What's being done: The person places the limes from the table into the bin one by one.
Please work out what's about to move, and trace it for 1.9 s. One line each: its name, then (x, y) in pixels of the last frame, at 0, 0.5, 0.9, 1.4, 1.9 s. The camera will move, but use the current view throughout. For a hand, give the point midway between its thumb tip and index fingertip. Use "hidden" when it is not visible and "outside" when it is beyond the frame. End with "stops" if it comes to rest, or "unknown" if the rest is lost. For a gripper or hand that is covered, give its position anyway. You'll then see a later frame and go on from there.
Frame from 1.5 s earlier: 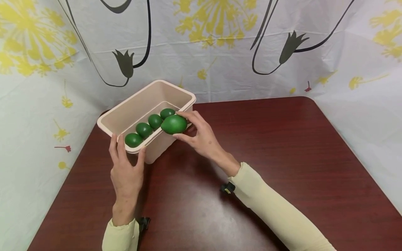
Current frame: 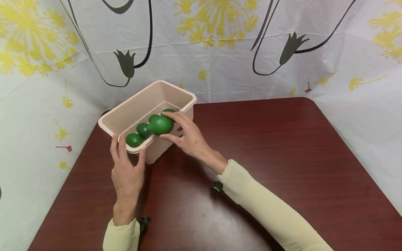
green lime: (161, 125) (156, 125) (154, 122) (152, 122) hidden

